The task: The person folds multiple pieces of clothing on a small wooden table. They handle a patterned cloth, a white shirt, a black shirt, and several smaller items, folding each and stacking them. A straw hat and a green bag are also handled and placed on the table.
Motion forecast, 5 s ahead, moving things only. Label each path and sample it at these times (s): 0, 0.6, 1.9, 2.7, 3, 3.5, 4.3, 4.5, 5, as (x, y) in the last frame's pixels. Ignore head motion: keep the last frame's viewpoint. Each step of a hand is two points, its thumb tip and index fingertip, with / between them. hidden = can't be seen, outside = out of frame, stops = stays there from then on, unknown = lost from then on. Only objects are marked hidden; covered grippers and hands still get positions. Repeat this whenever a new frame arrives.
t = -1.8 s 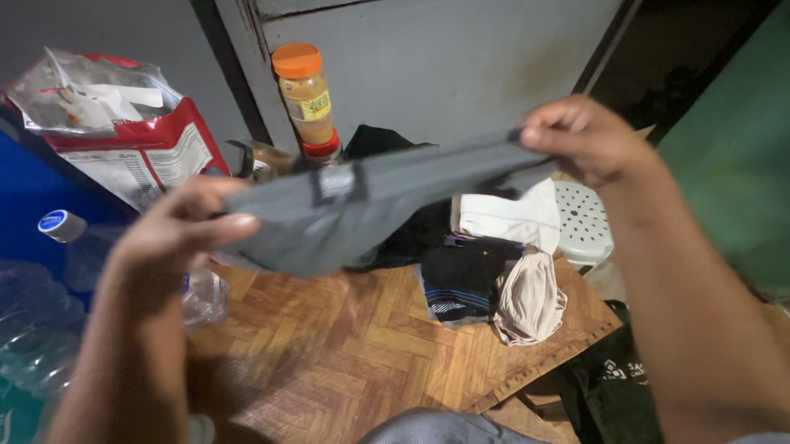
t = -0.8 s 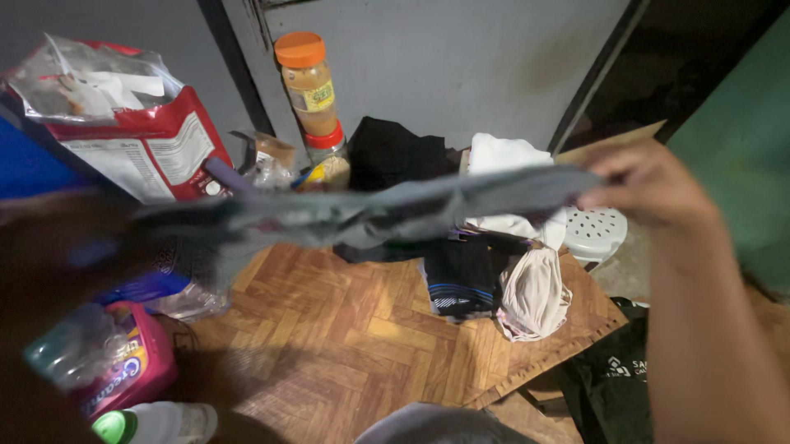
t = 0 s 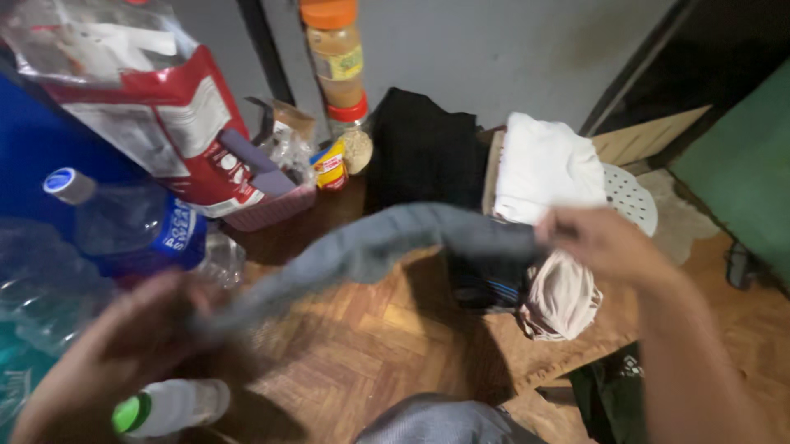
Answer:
gray underwear: (370, 247) (388, 267) (412, 271) (375, 209) (390, 221) (413, 177) (482, 254) (482, 253) (480, 241)
left hand: (189, 340)/(204, 296) (256, 249)/(256, 237) (396, 250)/(409, 234) (361, 197)/(344, 179) (384, 178)/(370, 158) (349, 225)/(382, 228) (477, 237)/(482, 234) (481, 255)/(462, 230) (476, 292)/(488, 246)
right hand: (547, 236)/(544, 235) (489, 212)/(485, 202) (462, 278)/(461, 265) (420, 223)/(409, 184) (438, 230)/(428, 194) (432, 247)/(415, 229) (500, 254)/(496, 244) (501, 255)/(498, 243) (494, 257)/(493, 244)

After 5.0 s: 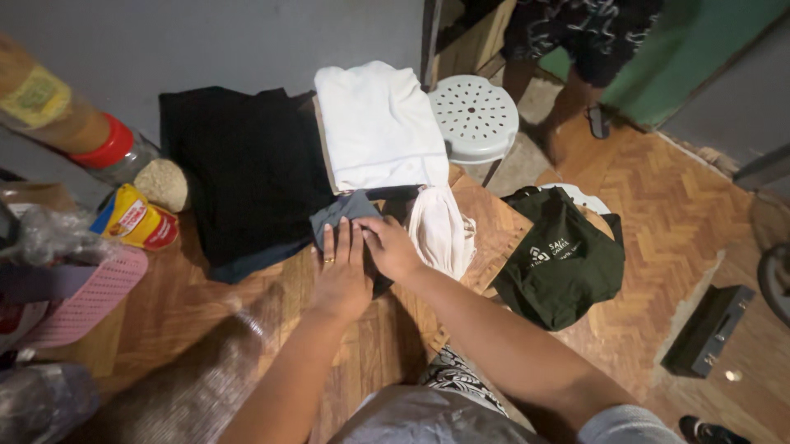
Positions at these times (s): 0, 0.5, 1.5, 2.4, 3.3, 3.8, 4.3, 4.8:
gray underwear: (346, 222) (361, 226) hidden hidden hidden (194, 338) stops
dark green tote bag: (559, 259) (559, 259) (561, 244) (566, 247) hidden outside outside outside
straw hat with black band: (596, 221) (596, 221) (586, 226) (584, 227) (439, 298) outside outside outside
small black bag with pink lettering: (614, 227) (614, 227) (614, 227) (616, 219) (617, 163) outside (165, 341) (78, 360)
left hand: (367, 272)/(355, 223) (375, 285)/(361, 224) (557, 233)/(520, 227) (526, 253)/(525, 245) (262, 255)/(303, 242) (165, 372)/(196, 350) (190, 347)/(157, 310) (56, 324)/(55, 320)
right hand: (366, 231)/(359, 219) (402, 255)/(398, 229) (560, 274)/(589, 268) (557, 258)/(549, 256) outside/(374, 244) outside/(180, 407) (243, 347)/(256, 341) (184, 212)/(159, 194)

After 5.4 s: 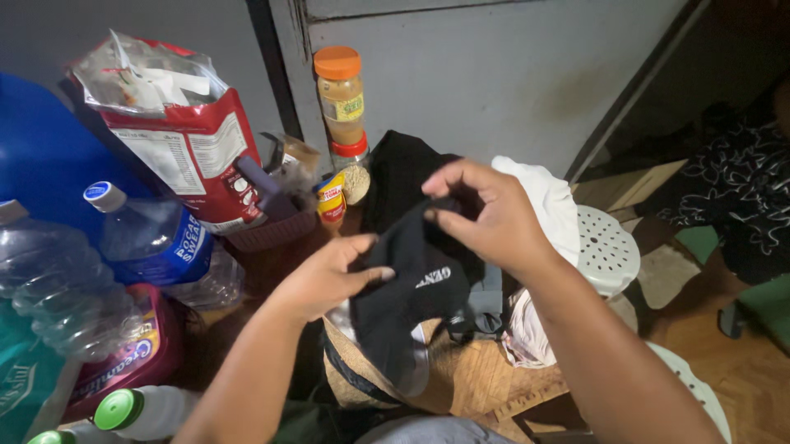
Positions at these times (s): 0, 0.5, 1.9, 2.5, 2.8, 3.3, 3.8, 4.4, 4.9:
straw hat with black band: (377, 364) (377, 364) (377, 364) (377, 364) (377, 364) (377, 364) (374, 338) (310, 347) (315, 343)
small black bag with pink lettering: (407, 277) (401, 258) (412, 234) (417, 237) (433, 229) (418, 263) (468, 254) (432, 278) (438, 278)
left hand: (389, 273)/(392, 257) (384, 198)/(388, 190) (455, 262)/(441, 229) (425, 249)/(424, 231) (422, 251)/(405, 233) (389, 232)/(420, 242) (402, 366)/(390, 314) (375, 326)/(366, 283) (411, 384)/(378, 332)
right hand: (437, 222)/(435, 198) (428, 262)/(425, 239) (442, 202)/(435, 211) (457, 212)/(455, 176) (451, 217)/(457, 196) (429, 251)/(438, 232) (477, 240)/(475, 230) (439, 265)/(438, 259) (443, 267)/(450, 256)

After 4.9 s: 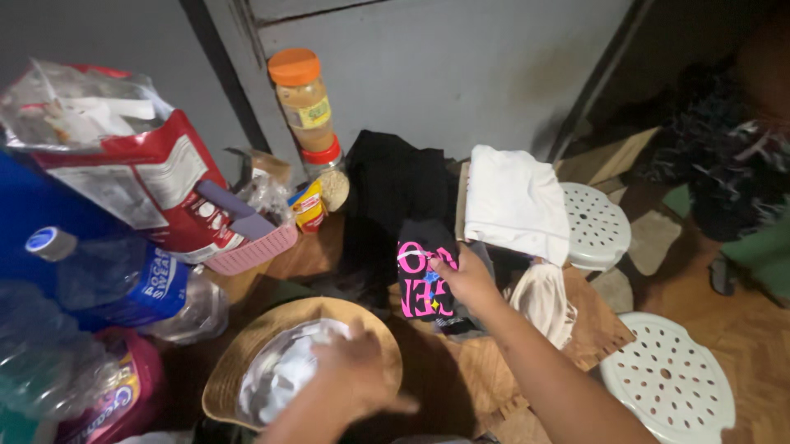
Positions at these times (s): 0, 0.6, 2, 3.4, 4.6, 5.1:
straw hat with black band: (302, 368) (259, 268) (337, 318) (363, 290) (360, 314) (296, 293)
small black bag with pink lettering: (427, 274) (386, 307) hidden hidden (389, 355) (372, 327)
left hand: (411, 388)/(373, 339) (213, 236)/(235, 244) (211, 307)/(304, 249) (314, 284)/(296, 236) (344, 311)/(332, 309) (286, 309)/(277, 281)
right hand: (430, 262)/(436, 249) (395, 291)/(404, 290) (385, 289)/(379, 254) (416, 242)/(405, 237) (411, 305)/(412, 292) (384, 342)/(396, 288)

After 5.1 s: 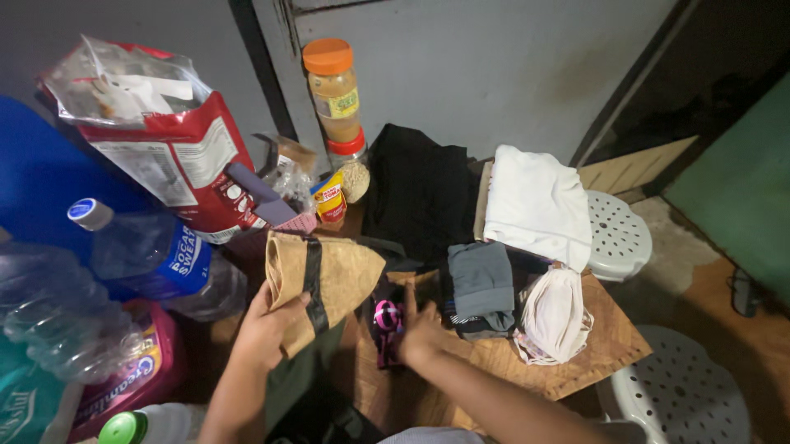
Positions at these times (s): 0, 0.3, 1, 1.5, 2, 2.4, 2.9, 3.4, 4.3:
dark green tote bag: (294, 382) (294, 382) (294, 382) (294, 382) (292, 363) (248, 347) (356, 262) (429, 146) (378, 208)
straw hat with black band: (318, 281) (341, 275) (380, 308) (375, 291) (389, 348) stops
small black bag with pink lettering: (389, 321) (436, 305) (405, 296) (400, 290) (401, 301) (400, 304) (404, 320) (417, 380) (417, 380)
left hand: (307, 296)/(299, 268) (346, 322)/(350, 302) (405, 351)/(405, 334) (385, 348)/(378, 308) (302, 345)/(260, 310) (225, 227)/(229, 204) (327, 77)/(315, 87) (319, 22)/outside (265, 125)/(297, 59)
right hand: (400, 337)/(415, 284) (436, 299)/(452, 257) (414, 287)/(437, 253) (383, 321)/(382, 280) (383, 319)/(387, 278) (386, 321)/(385, 280) (427, 286)/(407, 164) outside (449, 97)/(454, 31)

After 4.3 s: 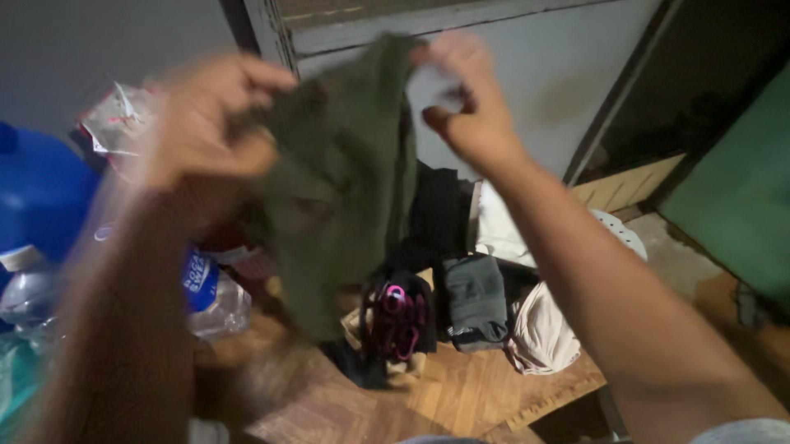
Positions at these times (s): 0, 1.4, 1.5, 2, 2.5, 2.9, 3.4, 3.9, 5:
dark green tote bag: (339, 185) (273, 251) (253, 244) (253, 243) (344, 204) (334, 190) (365, 245) (371, 180) (397, 263)
left hand: (265, 142)/(289, 91) (145, 235)/(137, 216) (131, 309)/(89, 274) (219, 254)/(185, 241) (179, 171)/(165, 184) (150, 174)/(137, 163) (239, 129)/(231, 78) (399, 299)/(283, 226) (452, 375)/(424, 304)
right hand: (417, 115)/(417, 63) (357, 215)/(376, 210) (362, 208)/(377, 202) (413, 215)/(428, 209) (523, 142)/(530, 136) (567, 114)/(571, 96) (456, 96)/(446, 84) (418, 53)/(423, 29) (475, 268)/(487, 244)

